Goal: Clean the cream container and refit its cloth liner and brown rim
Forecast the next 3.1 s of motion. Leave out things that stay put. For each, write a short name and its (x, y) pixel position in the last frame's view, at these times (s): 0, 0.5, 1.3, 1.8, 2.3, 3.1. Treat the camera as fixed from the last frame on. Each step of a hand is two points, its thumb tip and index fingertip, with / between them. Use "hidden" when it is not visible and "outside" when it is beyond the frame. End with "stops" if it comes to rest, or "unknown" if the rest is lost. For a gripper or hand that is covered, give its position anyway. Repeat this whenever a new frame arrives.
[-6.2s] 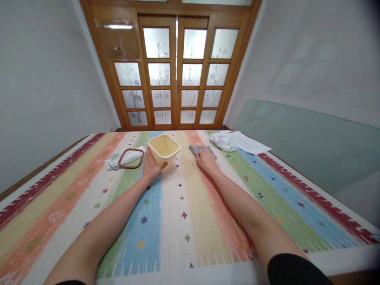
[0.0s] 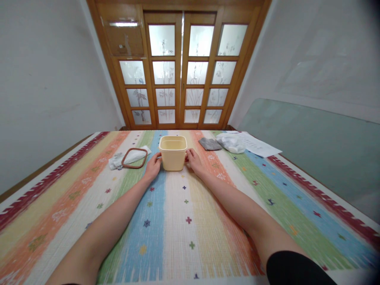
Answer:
white cloth liner: (127, 159) (130, 157) (121, 155) (111, 155) (105, 159) (102, 161)
brown square rim: (135, 158) (135, 158) (135, 154) (126, 157) (127, 155) (134, 158)
left hand: (161, 158)/(164, 154) (122, 159)/(121, 155) (118, 154)/(121, 151) (100, 154)/(104, 150) (115, 153)/(108, 152) (118, 148)/(121, 145)

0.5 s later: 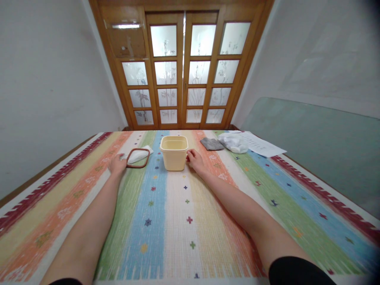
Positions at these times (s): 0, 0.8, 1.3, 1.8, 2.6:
white cloth liner: (132, 157) (123, 155) (114, 155) (107, 159) (105, 161)
brown square rim: (138, 158) (137, 154) (128, 157) (129, 155) (136, 158)
left hand: (124, 159)/(123, 155) (120, 154)/(123, 151) (103, 154)/(107, 151) (118, 153)/(110, 152) (120, 148)/(123, 145)

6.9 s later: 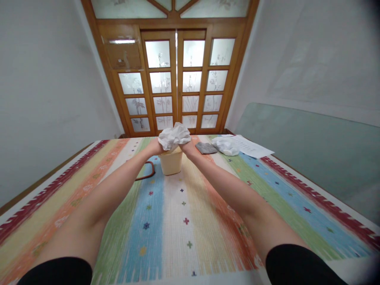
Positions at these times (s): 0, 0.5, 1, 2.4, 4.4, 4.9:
cream plastic container: (171, 162) (171, 162) (171, 162) (171, 162) (179, 165) (181, 169)
white cloth liner: (174, 137) (177, 140) (182, 141) (177, 142) hidden (185, 163)
left hand: (171, 146)/(172, 139) (173, 147)/(172, 137) (170, 147)/(173, 144) (173, 144)/(173, 154) (182, 170)/(176, 151) (173, 164)/(178, 151)
right hand: (173, 139)/(173, 136) (175, 144)/(175, 140) (181, 145)/(180, 141) (192, 152)/(182, 151) unknown

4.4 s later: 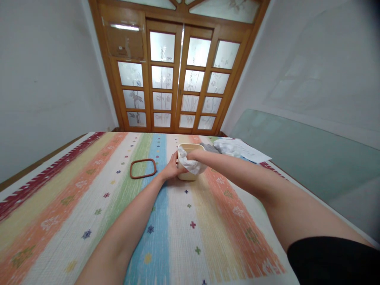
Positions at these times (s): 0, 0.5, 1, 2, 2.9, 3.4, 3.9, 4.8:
white cloth liner: hidden (193, 164) (197, 165) (189, 161) (188, 162) (193, 164) (189, 157) (188, 155)
left hand: (188, 171)/(182, 150) (182, 164)/(186, 150) (184, 138)/(185, 139) (174, 149)/(178, 146) (175, 149)/(177, 146) (193, 167)/(191, 147) unknown

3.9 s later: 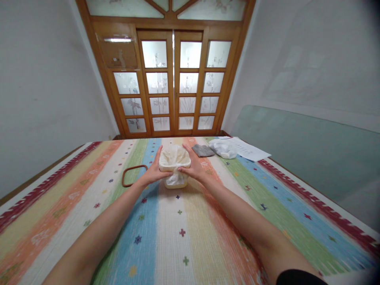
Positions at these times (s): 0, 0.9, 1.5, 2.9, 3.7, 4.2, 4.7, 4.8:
cream plastic container: (175, 169) (173, 167) (180, 169) (178, 171) (177, 168) (182, 173) stops
white cloth liner: (175, 162) (174, 159) (180, 163) (178, 165) (177, 165) (182, 170) stops
right hand: (178, 171)/(182, 145) (172, 180)/(171, 177) (173, 194)/(174, 186) (175, 193)/(174, 183) (182, 176)/(177, 179) (179, 182)/(178, 185) (178, 184)/(179, 185) (179, 180)/(179, 182)

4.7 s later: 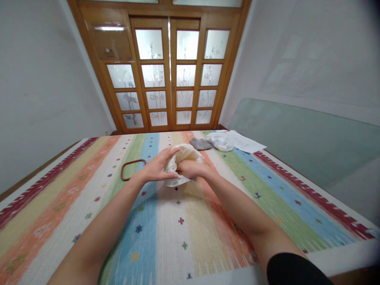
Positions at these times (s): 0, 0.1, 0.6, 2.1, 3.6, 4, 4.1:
cream plastic container: (182, 165) (181, 164) (179, 162) (183, 164) (185, 167) (182, 171) (180, 175)
left hand: (178, 178)/(180, 149) (177, 178)/(178, 148) (179, 177)/(176, 145) (182, 178)/(177, 148) (177, 164)/(173, 144) (177, 163)/(176, 147) (172, 160)/(176, 151)
right hand: (177, 176)/(177, 177) (177, 172)/(177, 175) (174, 167)/(175, 170) (173, 161)/(171, 161) (180, 158)/(179, 161) (181, 157)/(179, 152) (180, 159)/(177, 154)

